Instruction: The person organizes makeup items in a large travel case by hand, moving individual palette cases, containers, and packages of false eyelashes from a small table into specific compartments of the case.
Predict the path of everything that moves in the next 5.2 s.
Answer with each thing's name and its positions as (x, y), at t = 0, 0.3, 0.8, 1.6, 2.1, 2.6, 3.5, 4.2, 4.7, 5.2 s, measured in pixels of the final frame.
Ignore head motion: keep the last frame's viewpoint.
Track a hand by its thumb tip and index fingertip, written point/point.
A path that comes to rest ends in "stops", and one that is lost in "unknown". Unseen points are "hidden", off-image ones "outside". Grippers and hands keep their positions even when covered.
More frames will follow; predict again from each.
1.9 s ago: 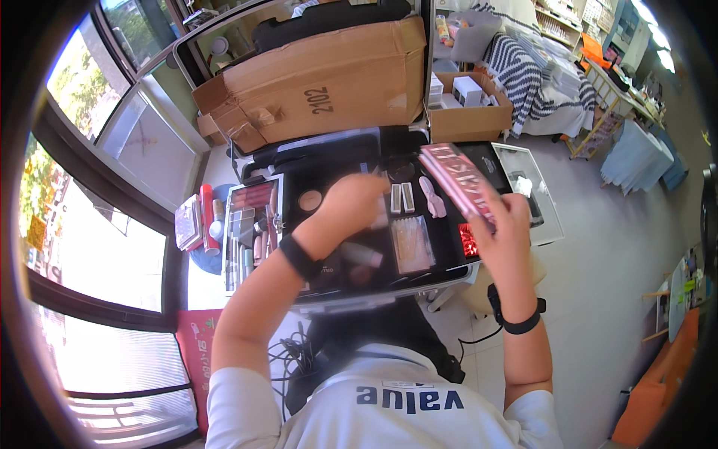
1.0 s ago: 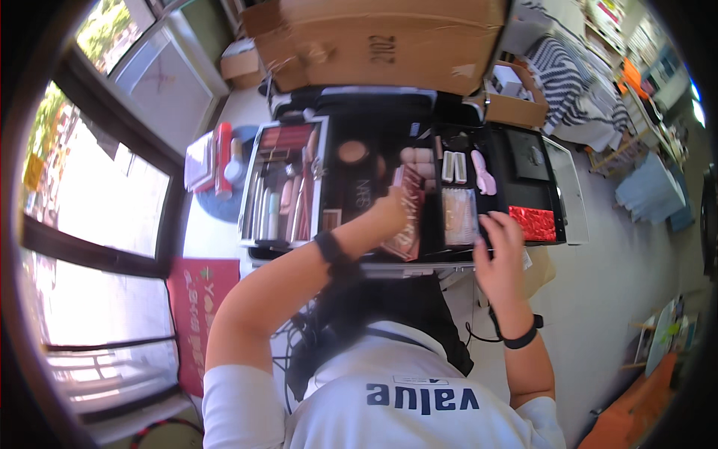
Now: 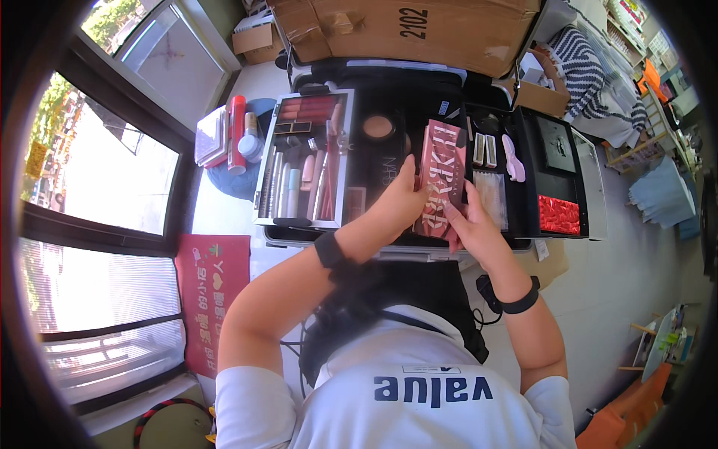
pink lettered eyeshadow palette: (442, 180) (446, 180) (428, 189) (408, 179) (408, 179) (400, 170) (378, 187) (394, 176) (393, 193) (393, 193)
clear-lidded tray of makeup pencils: (304, 157) (313, 158) (305, 158) (309, 159) (261, 150) (248, 160) (242, 157) stops
left hand: (428, 184)/(420, 163) (295, 131)/(284, 113) (286, 152)/(260, 156) (285, 149)/(274, 178) (235, 144)/(242, 155) (221, 159)/(229, 172) (363, 252)/(363, 208) (360, 252)/(367, 202) (357, 255)/(364, 208) unknown
right hand: (450, 204)/(466, 179) (453, 198)/(454, 181) (436, 203)/(443, 185) (370, 212)/(366, 184) (297, 223)/(297, 175) (405, 210)/(420, 174) (377, 212)/(385, 171) (386, 202)/(396, 164) (410, 145)/(414, 150) (413, 135)/(416, 146)

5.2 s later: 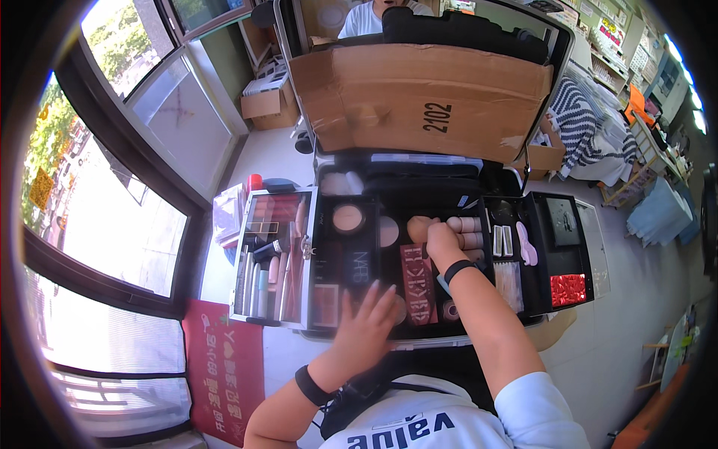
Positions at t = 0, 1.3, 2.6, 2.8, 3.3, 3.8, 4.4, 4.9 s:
right hand: (430, 221)/(432, 230) (423, 223)/(425, 224) (409, 230)/(407, 227) (413, 243)/(410, 242) (427, 257)/(429, 252) (524, 314)/(524, 317) (539, 306)/(542, 304) (567, 337)/(574, 328)

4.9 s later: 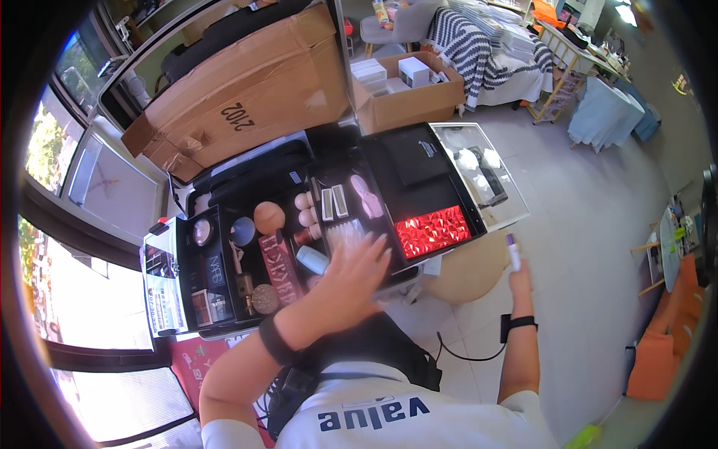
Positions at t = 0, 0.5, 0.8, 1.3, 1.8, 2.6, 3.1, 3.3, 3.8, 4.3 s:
white tube with purple cap: (514, 253) (431, 190) (420, 193) (430, 188) (421, 184) (445, 199) (441, 200) (427, 203) stops
light blue bottle with white cap: hidden hidden hidden hidden hidden (487, 274) (481, 190) (408, 187) (388, 174) (387, 165)
left hand: (382, 305)/(387, 253) (399, 268)/(391, 215) (403, 247)/(395, 204) (399, 205)/(397, 198) (386, 198)/(404, 179) (424, 215)/(431, 186) (423, 220)/(421, 190) (387, 207)/(386, 176) (399, 204)/(398, 172) (394, 184)/(388, 152)
right hand: (514, 273)/(520, 260) (470, 193)/(447, 173) (460, 199)/(436, 177) (493, 261)/(490, 257) (434, 273)/(443, 258) (475, 285)/(494, 269) (479, 217)/(495, 176) (405, 209)/(424, 170) (429, 220)/(429, 199) (456, 230)/(455, 207)

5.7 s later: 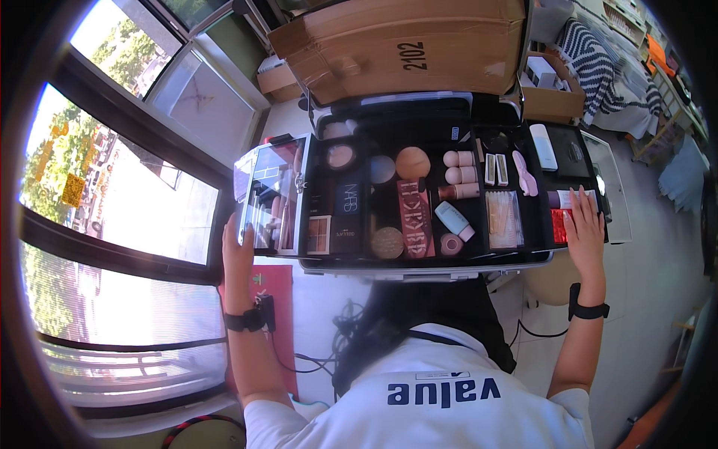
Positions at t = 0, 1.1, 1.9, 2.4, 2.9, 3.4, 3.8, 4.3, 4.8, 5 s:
clear-lidded tray of makeup pencils: (275, 195) (289, 198) (304, 195) (314, 198) (314, 198) (279, 201) (277, 199) (292, 190) (342, 189) (345, 194)
left hand: (251, 228)/(235, 214) (254, 219)/(264, 221) (259, 222)/(265, 229) (254, 211)/(260, 212) (293, 198)/(298, 188) (256, 217)/(270, 214) (254, 204)/(268, 212) (263, 196)/(275, 197) (315, 190)/(314, 183) (325, 197)/(320, 195)
right hand: (568, 215)/(573, 191) (586, 206)/(586, 186) (593, 203)/(595, 184) (589, 204)/(591, 184) (587, 203)/(590, 183) (595, 212)/(596, 192) (579, 213)/(582, 191) (573, 211)/(576, 189) (484, 215)/(471, 199) (407, 238)/(403, 206)

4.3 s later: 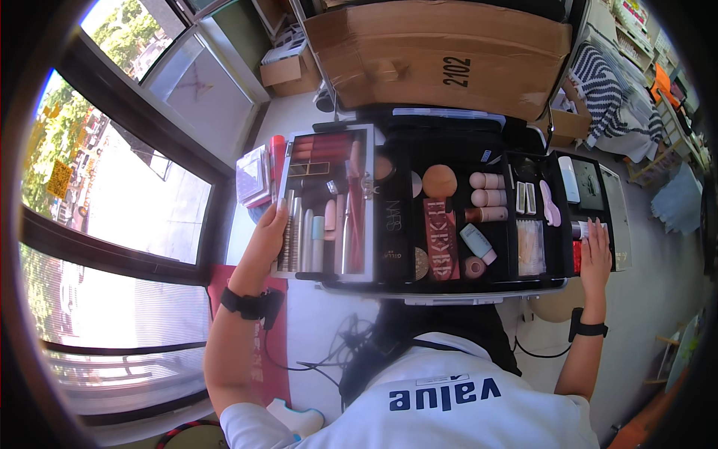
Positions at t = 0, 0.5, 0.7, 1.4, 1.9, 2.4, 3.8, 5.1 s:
clear-lidded tray of makeup pencils: (323, 203) (376, 205) (379, 211) (384, 209) (416, 215) stops
clear silver-framed tray lid: (616, 218) (616, 218) (616, 218) (616, 218) (616, 218) (615, 219) (580, 214) (534, 213)
black tray with red glitter case: (585, 213) (585, 213) (585, 213) (585, 213) (585, 213) (585, 213) (578, 217) (529, 217)
left hand: (283, 204)/(293, 205) (343, 202)/(337, 193) (353, 211)/(343, 206) (363, 217)/(355, 220) (399, 245)/(368, 220) (397, 246)/(367, 219) (388, 245)/(358, 217) (394, 248)/(359, 214)
right hand: (586, 241)/(591, 221) (520, 246)/(507, 228) (447, 264)/(440, 230) (421, 281)/(432, 229) (432, 290)/(452, 242) (631, 253)/(635, 246) (606, 226)/(604, 217) (561, 221)/(558, 203)

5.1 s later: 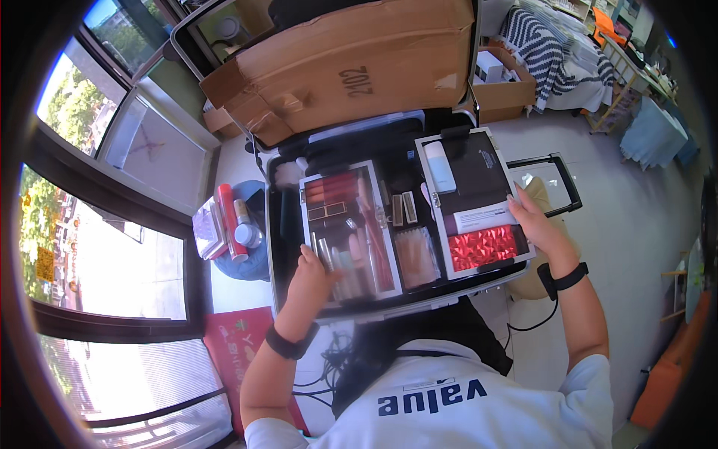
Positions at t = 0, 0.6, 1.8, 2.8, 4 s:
clear silver-framed tray lid: (473, 202) (454, 207) (431, 218) (431, 215) (423, 218)
black tray with red glitter case: (475, 205) (456, 210) (432, 219) (432, 217) (424, 221)
left hand: (341, 270)/(302, 246) (387, 215)/(370, 200) (332, 184)/(331, 203) (387, 213)/(395, 209) (350, 299)/(345, 262)
right hand: (508, 201)/(503, 182) (493, 205)/(490, 187) (464, 226)/(476, 209) (460, 222)/(473, 214) unknown

